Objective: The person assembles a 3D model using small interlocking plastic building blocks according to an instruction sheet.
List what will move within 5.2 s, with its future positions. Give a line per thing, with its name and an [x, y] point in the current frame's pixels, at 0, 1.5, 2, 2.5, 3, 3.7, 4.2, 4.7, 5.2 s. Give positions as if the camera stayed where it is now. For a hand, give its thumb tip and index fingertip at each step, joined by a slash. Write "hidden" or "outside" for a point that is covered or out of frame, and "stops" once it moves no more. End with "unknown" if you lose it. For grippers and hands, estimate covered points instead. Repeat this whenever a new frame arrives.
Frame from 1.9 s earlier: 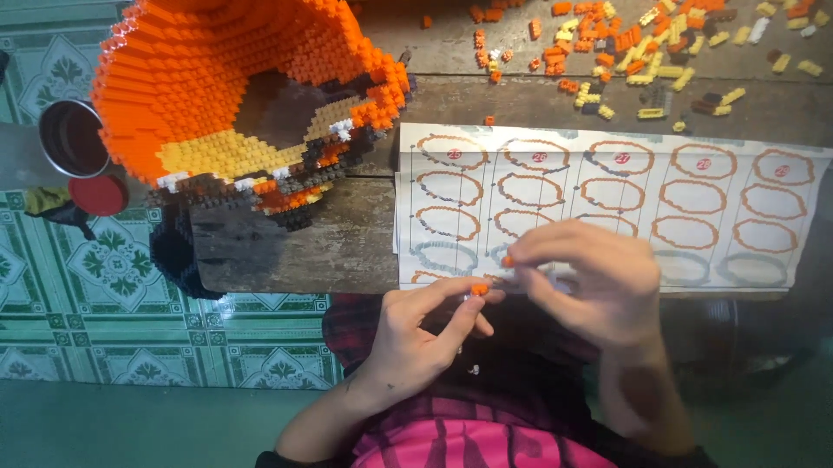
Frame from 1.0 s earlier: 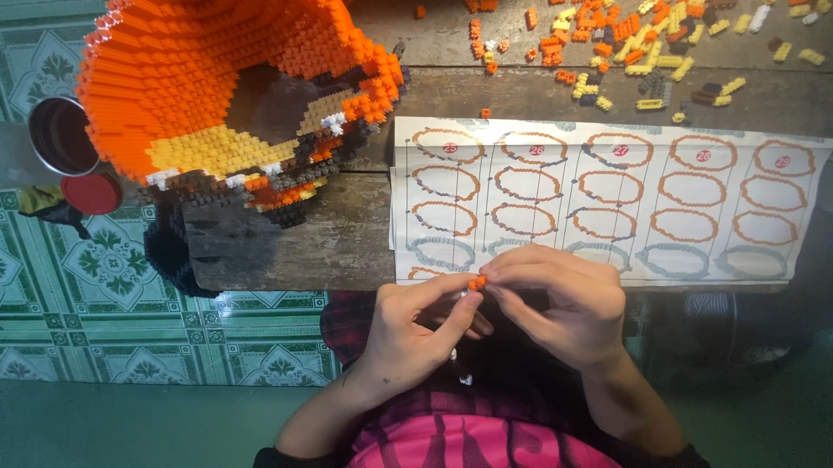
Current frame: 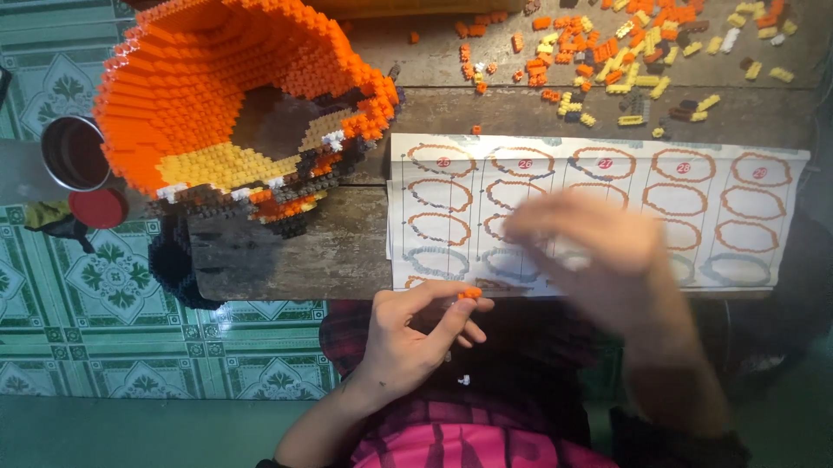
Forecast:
multicolored strip of joined blocks: [463, 302] [454, 323] [477, 357] [462, 353] [452, 350] stops
small orange block: hidden hidden hidden hidden [515, 251] [473, 279] [474, 279] [475, 283] [477, 288]
left hand: [472, 303]/[479, 293] [450, 279]/[453, 249] [487, 332]/[502, 313] [471, 314]/[485, 294] [462, 308]/[474, 284] [469, 308]/[480, 281] stops
right hand: [504, 241]/[509, 234] outside outside unknown

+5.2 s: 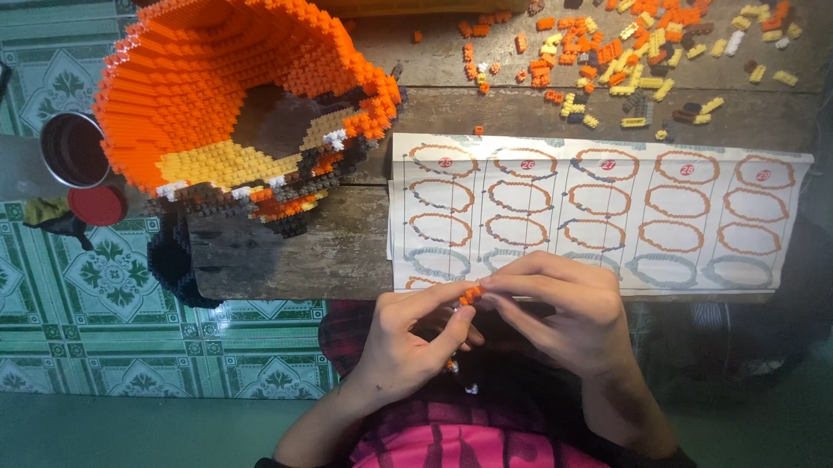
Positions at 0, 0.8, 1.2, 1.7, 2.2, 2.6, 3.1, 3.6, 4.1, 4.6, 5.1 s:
multicolored strip of joined blocks: [454, 351] [457, 305] [451, 307] [459, 309] [502, 329] [403, 266] [410, 249] stops
small orange block: [476, 290] [473, 298] [466, 299] [480, 302] [511, 331] hidden hidden hidden hidden hidden hidden
small square orange block: [478, 130] [478, 130] [478, 130] [475, 132] [516, 169] [547, 198] [532, 221] [518, 243] stops
left hand: [471, 311]/[481, 289] [472, 305]/[476, 298] [466, 305]/[471, 302] [466, 311]/[472, 306] [492, 329]/[499, 307] [499, 242]/[502, 240] [522, 293]/[503, 230] stops
right hand: [485, 298]/[485, 283] [482, 306]/[481, 293] [474, 308]/[472, 297] [496, 157]/[484, 139] [486, 133]/[488, 135] [561, 213]/[548, 210] [555, 242]/[547, 245] [528, 259]/[533, 248] [523, 256]/[530, 248] stops

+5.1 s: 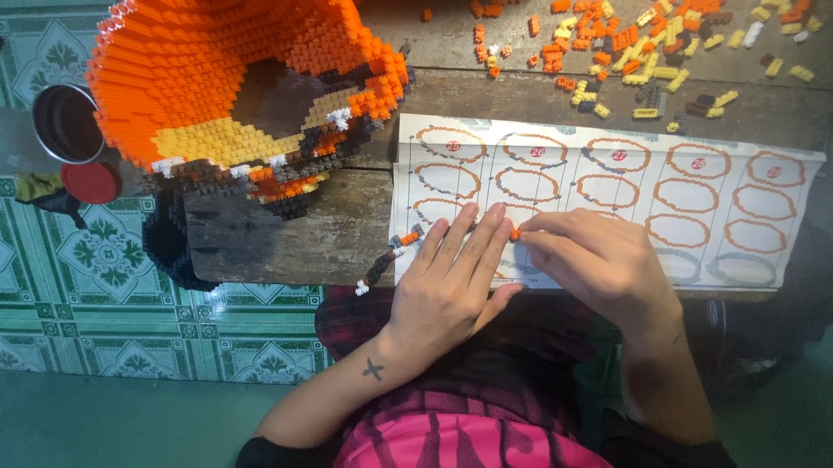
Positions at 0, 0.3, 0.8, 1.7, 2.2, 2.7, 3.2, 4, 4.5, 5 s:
multicolored strip of joined blocks: [413, 237] [414, 236] [443, 233] [478, 231] [473, 235] [471, 229] [466, 240] [456, 246] [452, 251] [449, 256]
small orange block: hidden hidden hidden hidden outside [588, 61] [521, 221] [483, 216] stops
left hand: [523, 282]/[509, 221] [517, 278]/[509, 221] [519, 282]/[514, 231] [498, 274]/[493, 225] [483, 262]/[492, 225] [478, 267]/[487, 226] [464, 276]/[483, 227] [465, 266]/[473, 234] stops
right hand: [527, 242]/[533, 240] [531, 240]/[523, 237] [617, 150]/[605, 145] outside outside unknown

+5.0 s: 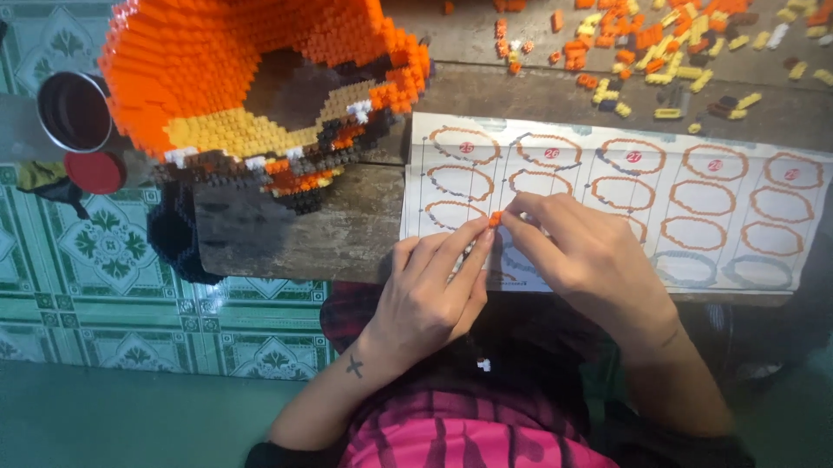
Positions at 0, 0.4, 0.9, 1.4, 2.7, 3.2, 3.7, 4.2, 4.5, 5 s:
multicolored strip of joined blocks: [463, 257] [464, 261] [478, 248] [481, 242] [483, 246] [476, 249] [469, 295] stops
small orange block: [497, 216] [498, 219] [516, 216] [516, 215] [518, 218] [514, 220] hidden hidden hidden hidden
small orange block: hidden hidden hidden hidden outside [663, 82] [531, 220] [519, 225] stops
right hand: [513, 225]/[507, 220] [523, 222]/[511, 221] [586, 169]/[586, 155] outside outside outside [538, 228]/[545, 221] [526, 234]/[520, 235] [528, 230]/[519, 234] [530, 231]/[518, 225]

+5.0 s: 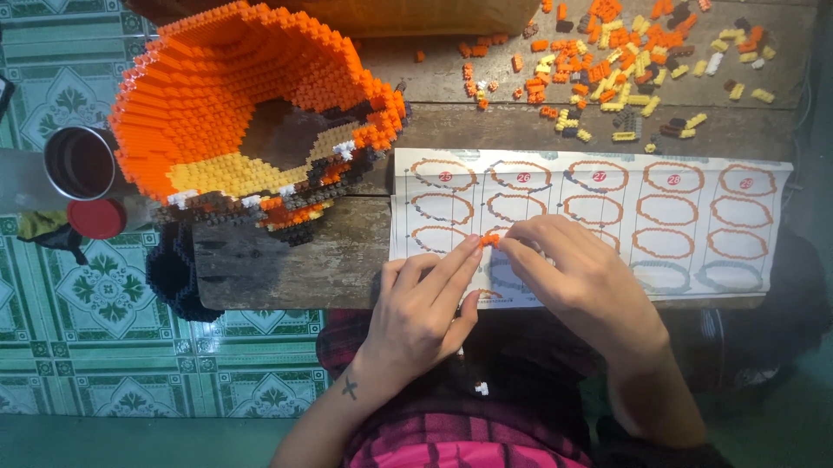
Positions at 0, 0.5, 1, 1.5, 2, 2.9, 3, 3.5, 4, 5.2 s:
right hand: [510, 248]/[498, 243] [561, 200]/[547, 187] [568, 79]/[575, 97] [526, 231]/[529, 222] [519, 244]/[526, 240] [518, 245]/[524, 242] [519, 243]/[524, 242] [518, 247]/[527, 245] [520, 245]/[527, 248] [566, 89]/[577, 102]

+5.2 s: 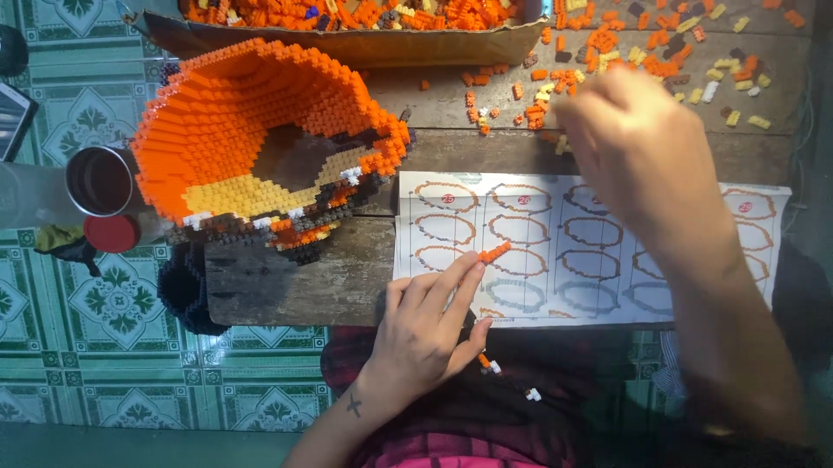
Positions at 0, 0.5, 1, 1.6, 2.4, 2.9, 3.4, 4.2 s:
small orange block: hidden hidden hidden [528, 243] [513, 246] stops
right hand: [564, 113]/[575, 126] [558, 104]/[538, 114] [549, 222]/[540, 205] [544, 259]/[537, 247] [525, 261]/[519, 257] stops

